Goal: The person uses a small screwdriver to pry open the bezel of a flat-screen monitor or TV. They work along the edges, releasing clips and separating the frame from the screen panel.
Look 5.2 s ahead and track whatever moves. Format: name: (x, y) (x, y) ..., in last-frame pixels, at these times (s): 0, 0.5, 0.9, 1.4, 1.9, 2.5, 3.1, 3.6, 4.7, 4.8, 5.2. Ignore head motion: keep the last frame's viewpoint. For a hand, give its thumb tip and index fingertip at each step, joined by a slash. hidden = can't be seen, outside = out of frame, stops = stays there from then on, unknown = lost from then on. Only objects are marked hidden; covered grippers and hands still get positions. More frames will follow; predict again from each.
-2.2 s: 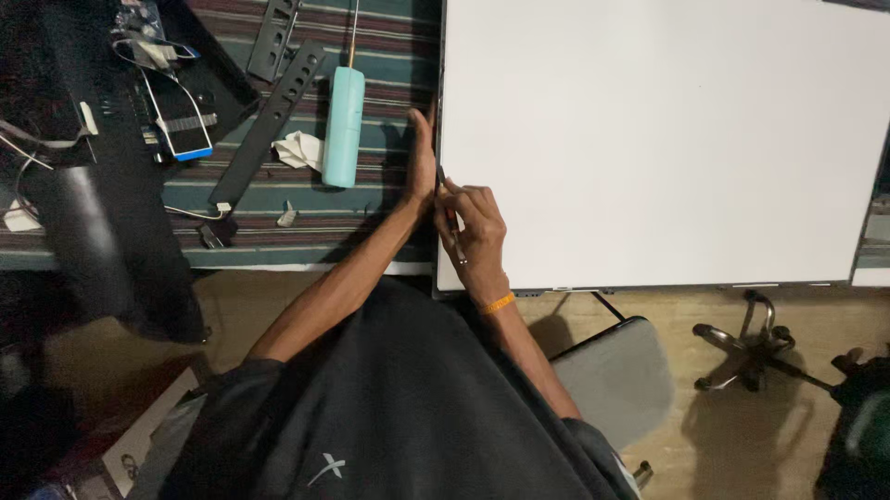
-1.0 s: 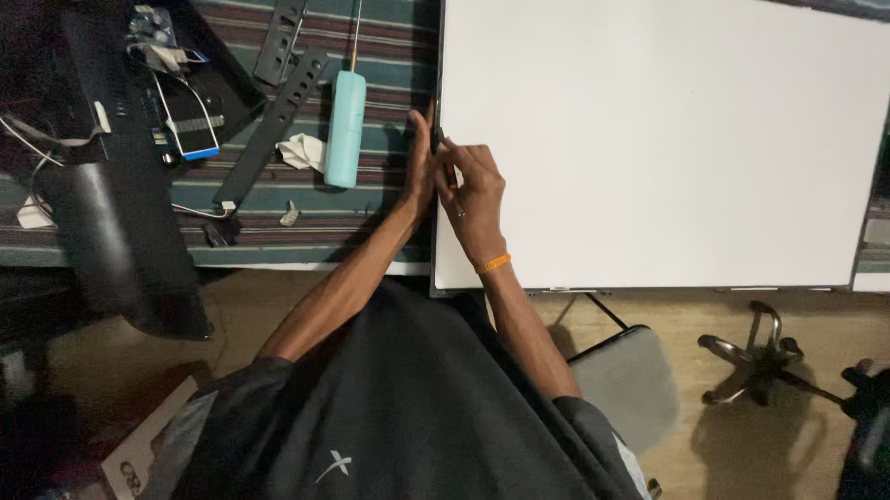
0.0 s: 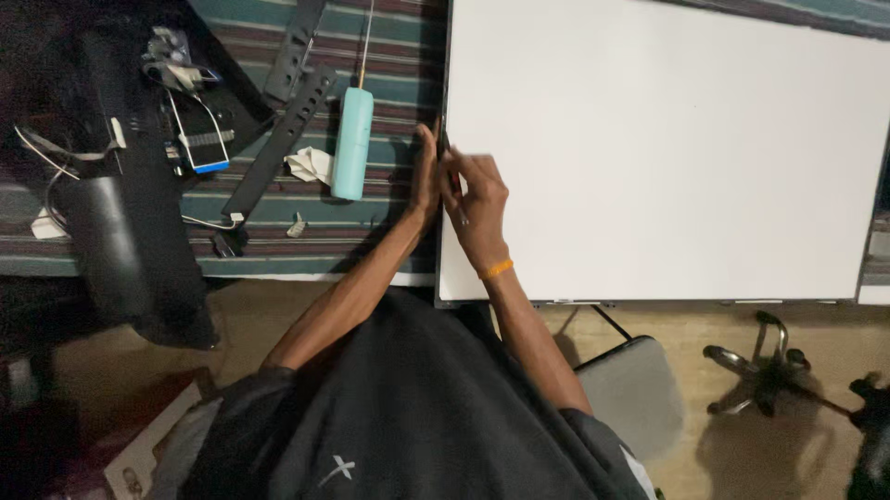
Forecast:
small metal flat-blade screwdriver: (453, 179) (456, 182) (456, 156) (456, 147) (457, 152) (457, 128) (459, 119) (461, 106) (461, 81) (464, 103) (463, 96)
left hand: (421, 122)/(449, 112) (418, 123)/(452, 118) (418, 121)/(456, 131) (423, 117)/(464, 132) (427, 122)/(462, 133) (430, 121)/(464, 122) (434, 114)/(468, 115) (437, 121)/(464, 109) (440, 117)/(466, 105) (440, 118)/(467, 109) (440, 120)/(460, 104)
right hand: (445, 182)/(449, 154) (449, 173)/(448, 155) (446, 159)/(448, 144) (445, 153)/(449, 133) (450, 148)/(451, 128) (446, 132)/(449, 120) (448, 119)/(450, 106) (447, 112)/(452, 105) (451, 84)/(455, 85) (451, 83)/(455, 87) (450, 75)/(450, 67)

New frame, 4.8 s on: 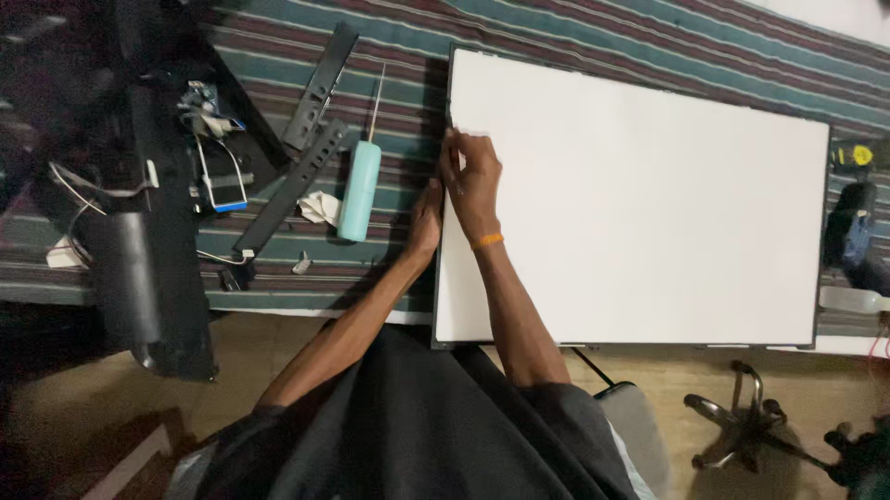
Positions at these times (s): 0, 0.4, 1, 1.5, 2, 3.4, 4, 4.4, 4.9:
small metal flat-blade screwdriver: (458, 156) (457, 149) (480, 195) (437, 240) (472, 262) (493, 278) (618, 402) (621, 459) (577, 381)
left hand: (435, 167)/(459, 160) (435, 169)/(453, 155) (428, 157)/(431, 143) (414, 177)/(419, 187) (418, 170)/(403, 189) (380, 151)/(378, 153) (496, 373)/(486, 369) (416, 284)/(412, 278) (384, 309)/(388, 302)
right hand: (447, 137)/(450, 141) (446, 131)/(446, 124) (464, 182)/(470, 167) (422, 231)/(421, 222) (459, 246)/(462, 237) (481, 260)/(484, 250) (617, 387)/(623, 377) (624, 440)/(626, 432) (574, 371)/(580, 358)

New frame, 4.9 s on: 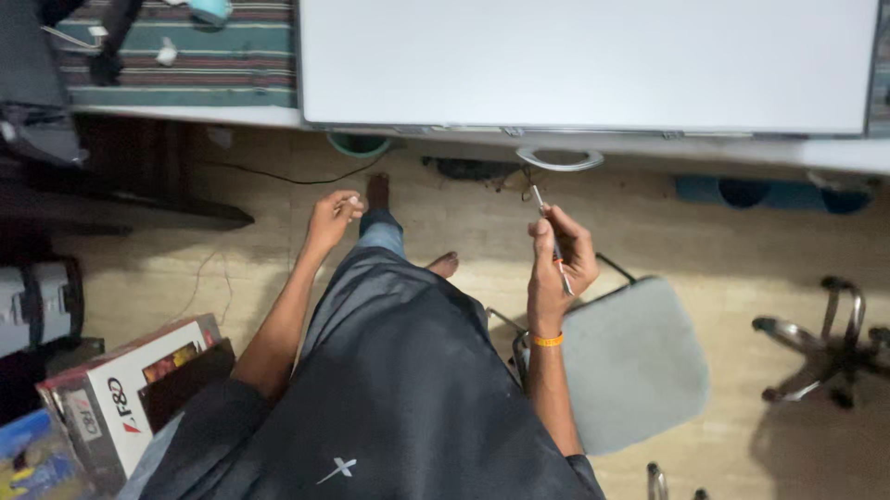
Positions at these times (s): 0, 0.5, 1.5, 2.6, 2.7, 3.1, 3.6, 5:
small metal flat-blade screwdriver: (552, 240) (424, 137) (384, 195) (372, 175) (373, 156) (373, 153) (372, 126) (374, 83)
left hand: (359, 191)/(365, 186) (278, 70)/(292, 61) (364, 11)/(413, 16) (361, 14)/outside (364, 15)/outside (357, 4)/outside (362, 12)/outside (366, 20)/(403, 10)
right hand: (547, 229)/(556, 214) (413, 137)/(416, 119) (375, 191)/(374, 175) (367, 164)/(363, 149) (375, 169)/(367, 142) (367, 149)/(361, 130) (363, 133)/(361, 117) (365, 80)/(362, 59)

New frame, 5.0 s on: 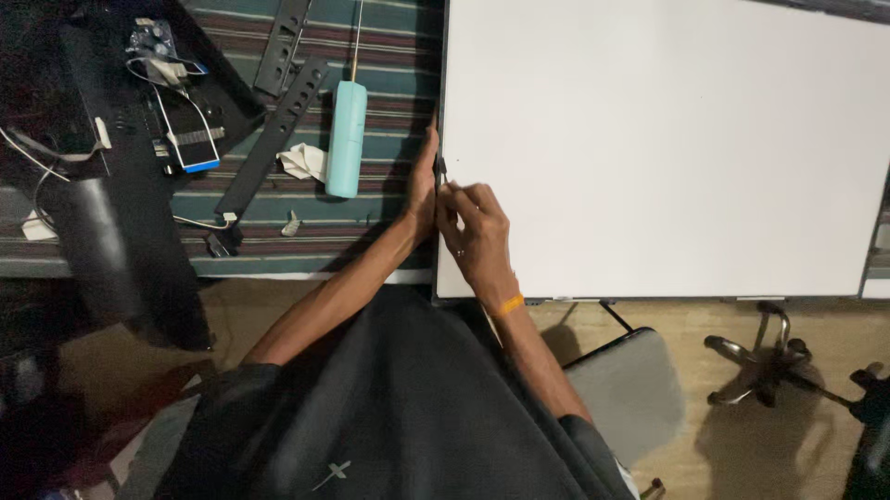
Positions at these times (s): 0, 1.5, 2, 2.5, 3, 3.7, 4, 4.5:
small metal flat-blade screwdriver: (451, 207) (448, 159) (448, 152) (451, 129) (452, 94) (445, 93) (447, 81) (450, 73)
left hand: (429, 131)/(458, 116) (428, 136)/(439, 115) (435, 134)/(438, 109) (426, 138)/(442, 114) (431, 138)/(444, 118) stops
right hand: (440, 202)/(442, 187) (439, 159)/(441, 137) (436, 139)/(441, 118) (437, 126)/(441, 110) (442, 103)/(442, 91) (437, 79)/(438, 70) (439, 74)/(440, 71) (442, 54)/(443, 48)

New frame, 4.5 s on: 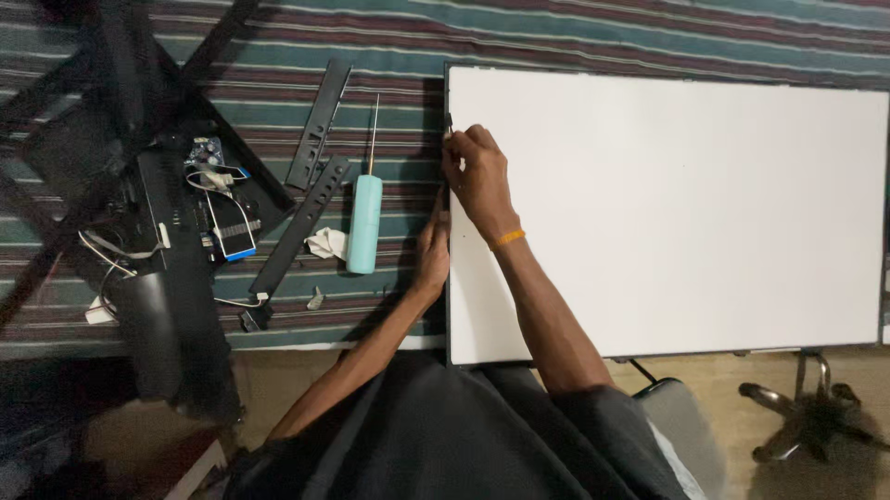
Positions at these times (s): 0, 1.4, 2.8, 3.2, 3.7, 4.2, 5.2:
small metal flat-blade screwdriver: (455, 151) (459, 100) (517, 299) (464, 341) (476, 394) (465, 382) (461, 369)
left hand: (443, 213)/(446, 189) (449, 210)/(449, 184) (422, 239)/(416, 226) (420, 222)/(432, 202) (438, 219)/(468, 209) (436, 220)/(458, 200) (433, 219)/(447, 192)
right hand: (447, 136)/(447, 132) (453, 95)/(453, 82) (503, 298)/(506, 286) (453, 340)/(457, 323) (467, 398)/(467, 383) (456, 373)/(461, 369) (451, 355)/(453, 350)

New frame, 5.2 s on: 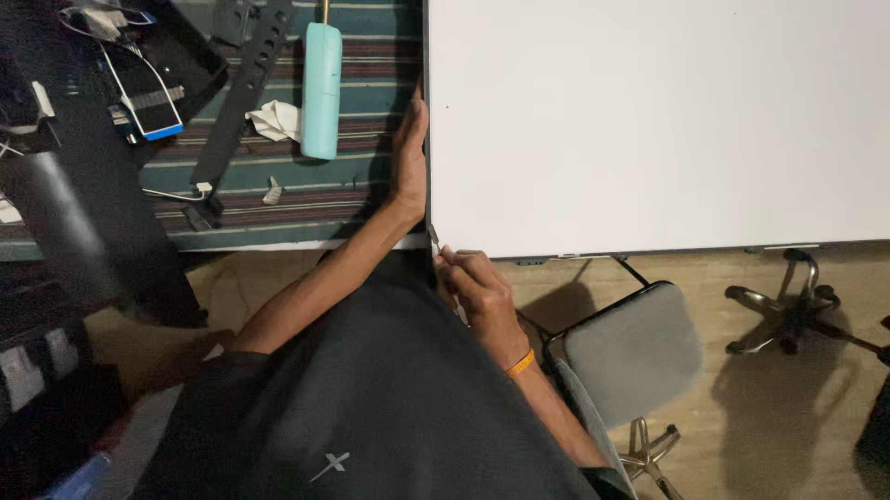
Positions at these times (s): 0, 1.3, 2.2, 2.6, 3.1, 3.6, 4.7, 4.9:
small metal flat-blade screwdriver: (448, 274) (441, 221) (442, 218) (437, 186) (442, 193) (442, 174) (443, 127) (438, 98)
left hand: (416, 104)/(433, 71) (417, 102)/(432, 71) (416, 106)/(430, 76) (415, 107)/(431, 81) (414, 108)/(435, 91) (409, 110)/(426, 86) (417, 117)/(447, 121) (419, 123)/(443, 110)
right hand: (437, 258)/(440, 253) (433, 226)/(435, 218) (427, 198)/(430, 184) (428, 195)/(431, 181) (430, 180)/(433, 156) (428, 161)/(431, 135) (428, 123)/(434, 93) (424, 115)/(432, 82)

